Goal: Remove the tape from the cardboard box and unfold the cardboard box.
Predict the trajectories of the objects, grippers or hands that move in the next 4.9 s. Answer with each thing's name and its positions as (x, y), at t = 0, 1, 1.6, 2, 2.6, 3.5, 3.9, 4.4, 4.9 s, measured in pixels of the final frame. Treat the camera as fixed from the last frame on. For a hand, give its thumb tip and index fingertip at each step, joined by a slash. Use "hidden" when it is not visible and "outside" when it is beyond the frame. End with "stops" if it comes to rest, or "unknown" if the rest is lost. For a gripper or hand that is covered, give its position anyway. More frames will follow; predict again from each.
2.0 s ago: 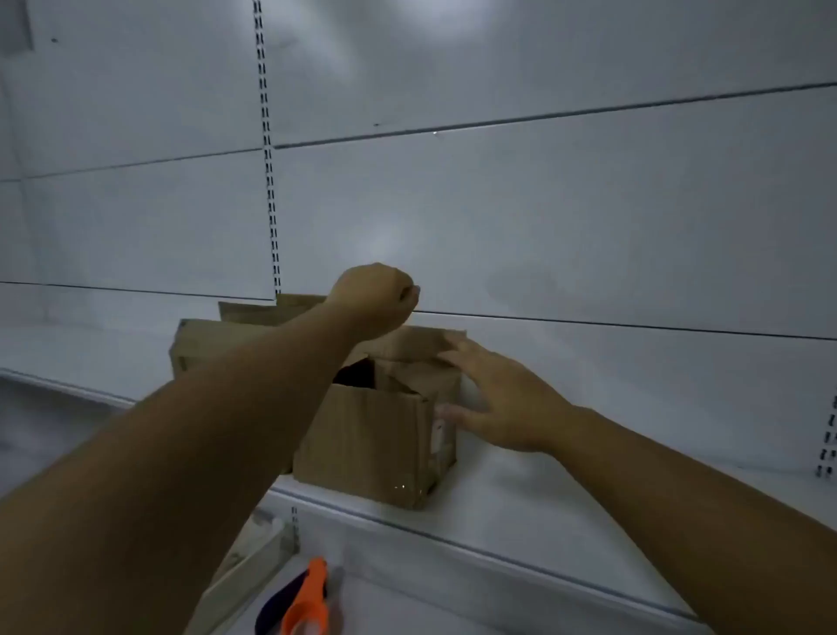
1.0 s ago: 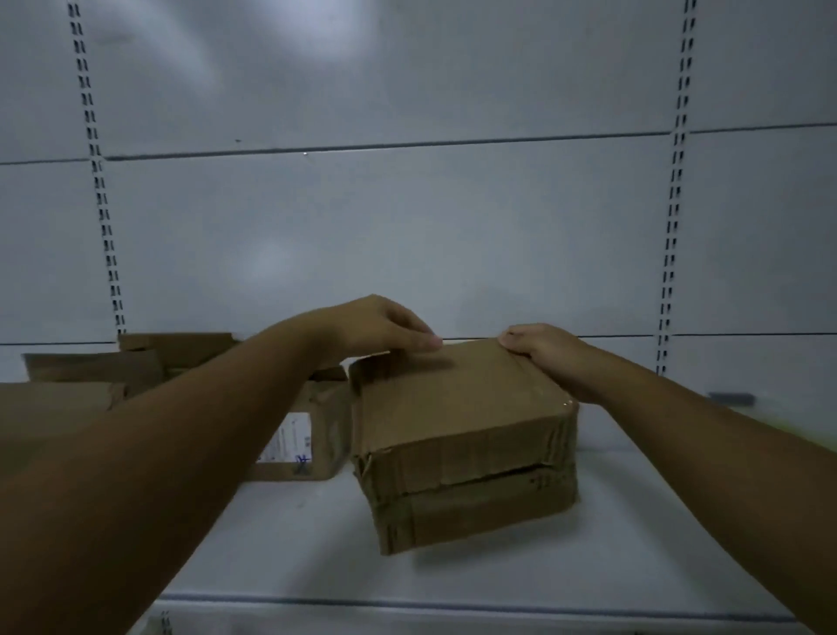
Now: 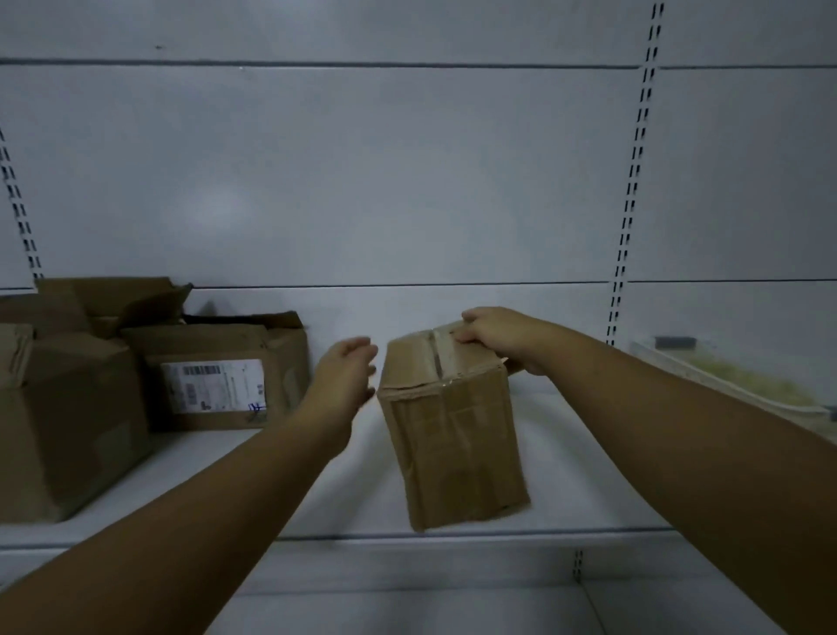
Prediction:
small brown cardboard box with red-edged sticker: (452, 426) (432, 429) (439, 424) (442, 424) (439, 421) (430, 424) (434, 432) (430, 418) (438, 399)
strip of clear packing tape: (445, 373) (445, 373) (445, 373) (424, 417) (416, 426) (410, 344) (403, 350) (445, 335) (475, 327)
left hand: (375, 345)/(382, 340) (368, 388)/(381, 391) (421, 433)/(428, 442) (414, 430)/(420, 444) (409, 433)/(416, 420) (390, 306)/(406, 301) (437, 384)/(401, 327) (445, 407)/(403, 362) (472, 417)/(445, 358)
right hand: (456, 335)/(454, 326) (453, 387)/(441, 376) (446, 382)/(441, 365) (446, 382)/(439, 366) (441, 386)/(438, 363) (419, 345)/(441, 381) (414, 338)/(415, 349) (467, 310)/(449, 340) (501, 307)/(478, 323)

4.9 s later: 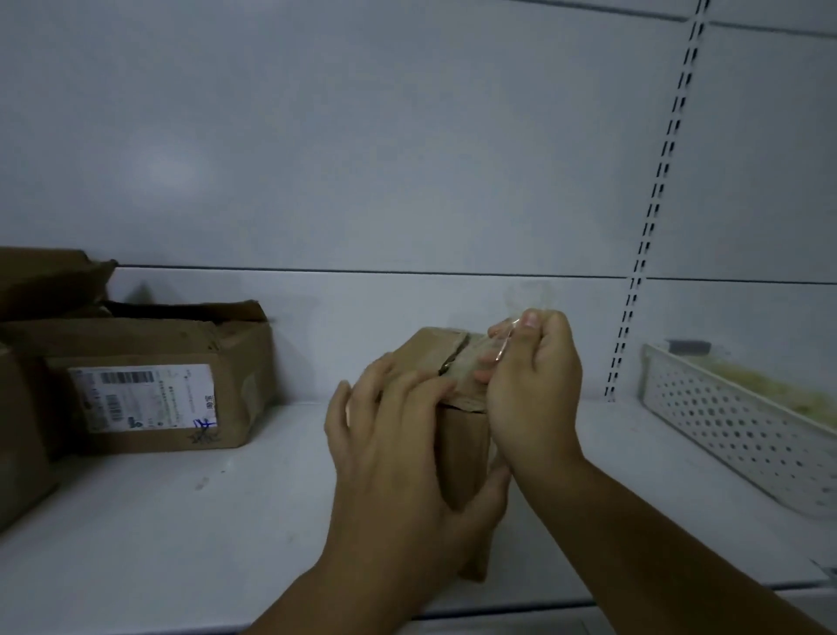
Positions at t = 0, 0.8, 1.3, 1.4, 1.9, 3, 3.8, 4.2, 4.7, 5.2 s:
small brown cardboard box with red-edged sticker: (451, 432) (345, 458) (350, 459) (350, 459) (360, 457) (372, 460) (373, 461) (362, 457) (353, 460) (349, 433)
strip of clear packing tape: (507, 338) (444, 362) (520, 385) (528, 374) (532, 346) (458, 490) (470, 484) (484, 367) (506, 321) (668, 251)
left hand: (504, 464)/(464, 378) (384, 334)/(375, 346) (407, 344)/(397, 358) (409, 345)/(396, 359) (407, 342)/(390, 365) (406, 341)/(387, 359) (406, 343)/(386, 367) (409, 343)/(390, 371) (424, 349)/(412, 354) (423, 336)/(421, 301)
right hand: (534, 308)/(500, 327) (465, 306)/(455, 337) (530, 358)/(538, 378) (551, 338)/(552, 343) (545, 389)/(514, 257) (430, 459)/(442, 442) (432, 449)/(441, 438) (509, 304)/(498, 319) (524, 255)/(516, 257) (701, 180)/(681, 198)

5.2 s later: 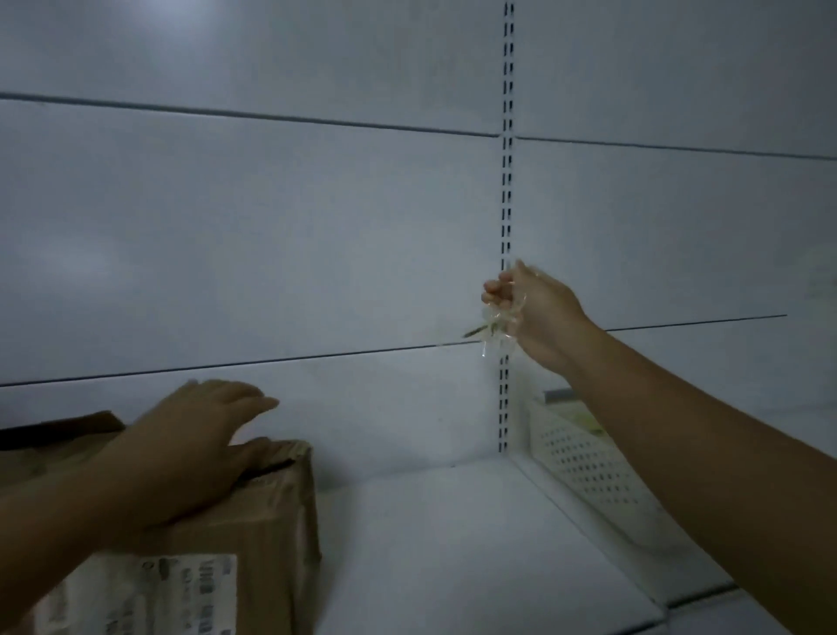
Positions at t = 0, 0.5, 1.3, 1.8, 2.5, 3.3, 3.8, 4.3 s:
small brown cardboard box with red-edged sticker: (196, 550) hidden hidden hidden (201, 561) (268, 432) (279, 616) (255, 619)
strip of clear packing tape: (497, 323) (651, 345) (649, 426) hidden hidden hidden hidden hidden
left hand: (278, 431)/(284, 392) (627, 350)/(656, 330) (643, 409)/(618, 405) (639, 367)/(629, 375) (306, 383)/(299, 381) (195, 594)/(198, 501) outside outside
right hand: (511, 263)/(497, 279) (677, 276)/(664, 284) (669, 431)/(659, 437) (666, 422)/(649, 393) (430, 406)/(425, 408) (281, 316)/(314, 324) (282, 476)/(322, 511) (227, 507)/(233, 504)

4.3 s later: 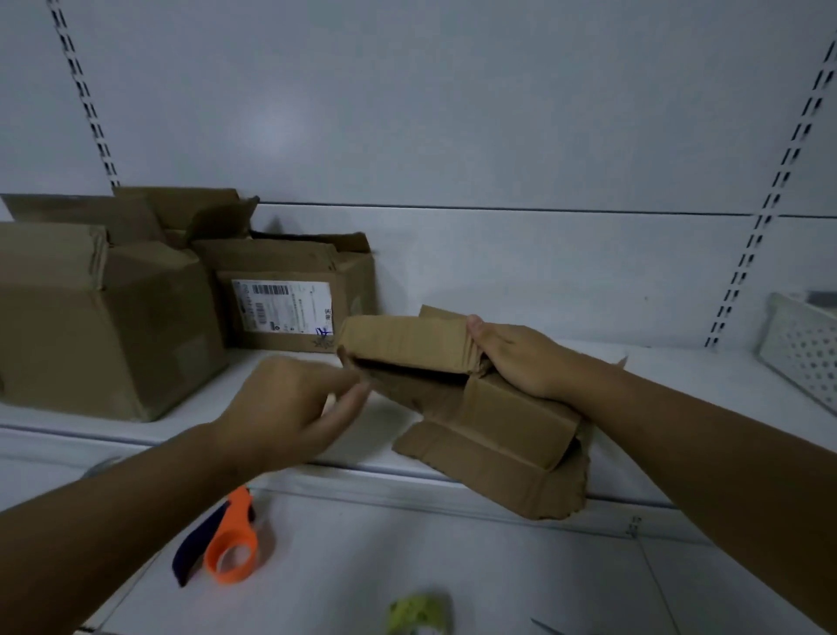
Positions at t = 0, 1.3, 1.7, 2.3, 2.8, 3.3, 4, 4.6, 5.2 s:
small brown cardboard box with red-edged sticker: (471, 408) (480, 403) (475, 388) (460, 395) (474, 397) (480, 406) (479, 402) (465, 397) outside
left hand: (367, 383)/(356, 407) (448, 318)/(433, 350) (443, 287)/(418, 329) (435, 364)/(408, 390) (440, 432)/(447, 399) (439, 375)/(441, 351) (437, 374)/(441, 358) (418, 365)/(394, 332) outside
right hand: (472, 315)/(454, 324) (569, 441)/(545, 375) (565, 432)/(542, 361) (623, 431)/(577, 428) (509, 372)/(548, 319) (522, 368)/(532, 343) (520, 371)/(534, 353) (537, 368)/(587, 355) outside

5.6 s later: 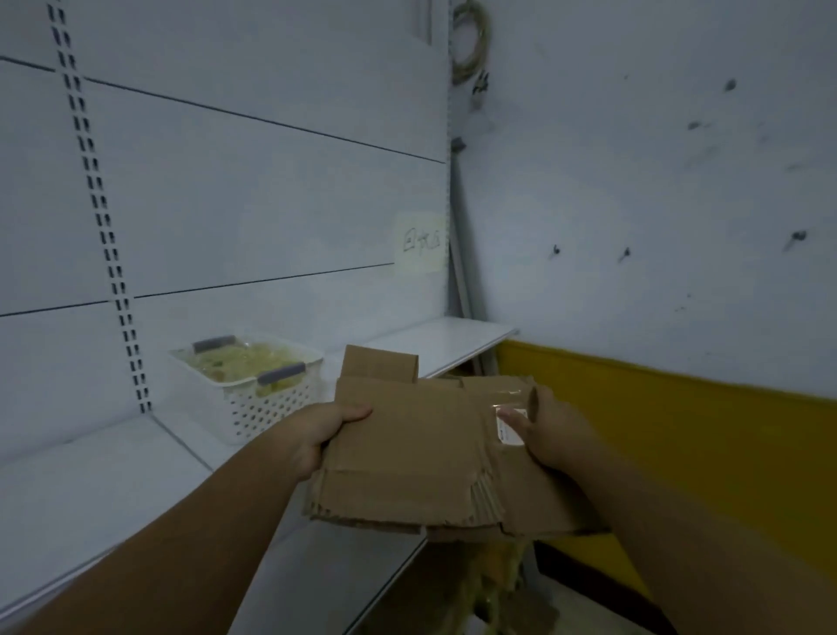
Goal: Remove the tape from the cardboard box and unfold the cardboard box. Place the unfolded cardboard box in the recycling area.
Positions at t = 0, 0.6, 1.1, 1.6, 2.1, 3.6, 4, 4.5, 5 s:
small brown cardboard box with red-edged sticker: (438, 452) (543, 398) (543, 348) (499, 327) (481, 325) (474, 330) (477, 324) hidden hidden
left hand: (377, 406)/(379, 417) (490, 364)/(493, 371) (489, 325)/(487, 333) (456, 304)/(451, 314) (439, 307)/(434, 317) (453, 319)/(438, 318) (434, 304)/(412, 298) (308, 426)/(237, 431) outside
right hand: (498, 403)/(531, 380) (596, 365)/(615, 360) (581, 318)/(592, 306) (527, 304)/(533, 293) (497, 306)/(494, 303) (474, 324)/(460, 321) (455, 319)/(441, 312) (387, 453)/(333, 431) outside

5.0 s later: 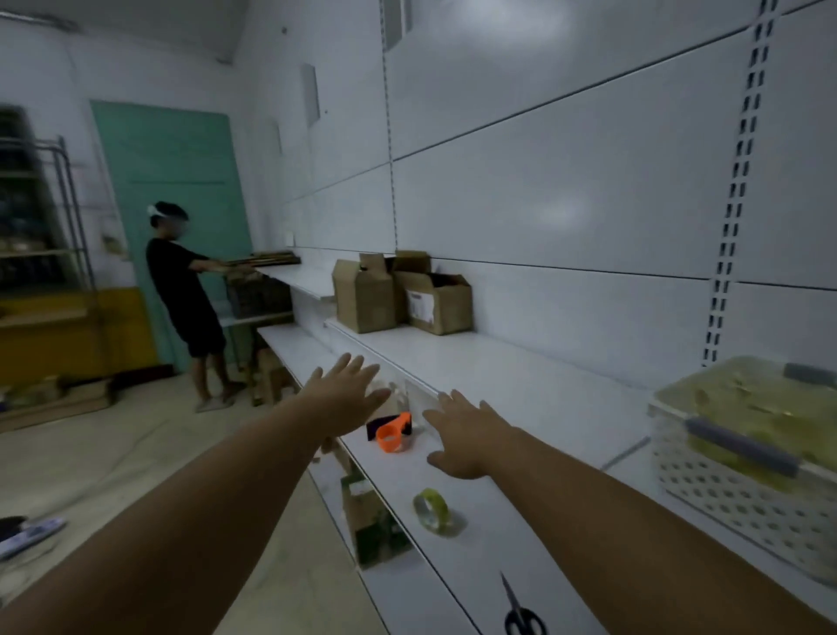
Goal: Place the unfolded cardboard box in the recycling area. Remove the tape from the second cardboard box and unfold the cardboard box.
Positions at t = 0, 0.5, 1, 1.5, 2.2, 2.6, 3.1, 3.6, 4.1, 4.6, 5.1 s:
small brown cardboard box with blue-marked shipping label: (435, 304) (435, 304) (435, 304) (432, 305) (455, 315) (452, 327) (448, 327) (454, 323) (447, 318) (443, 318) (451, 328)
left hand: (388, 389)/(377, 359) (350, 355)/(347, 339) (383, 329)/(387, 318) (399, 329)/(408, 318) (414, 286)/(425, 265) (434, 287)/(454, 287) (428, 320)/(431, 284) (430, 305)/(442, 303) (428, 315)/(431, 290) (419, 295)/(421, 289) (422, 279)/(420, 289)
right hand: (426, 450)/(422, 402) (377, 392)/(378, 366) (422, 325)/(434, 299) (432, 285)/(440, 294) (487, 303)/(465, 306) (461, 276)/(460, 282) (447, 280)/(450, 299) (440, 309)/(443, 294) (424, 305)/(434, 302) (428, 306)/(433, 303) (453, 289)/(458, 311)

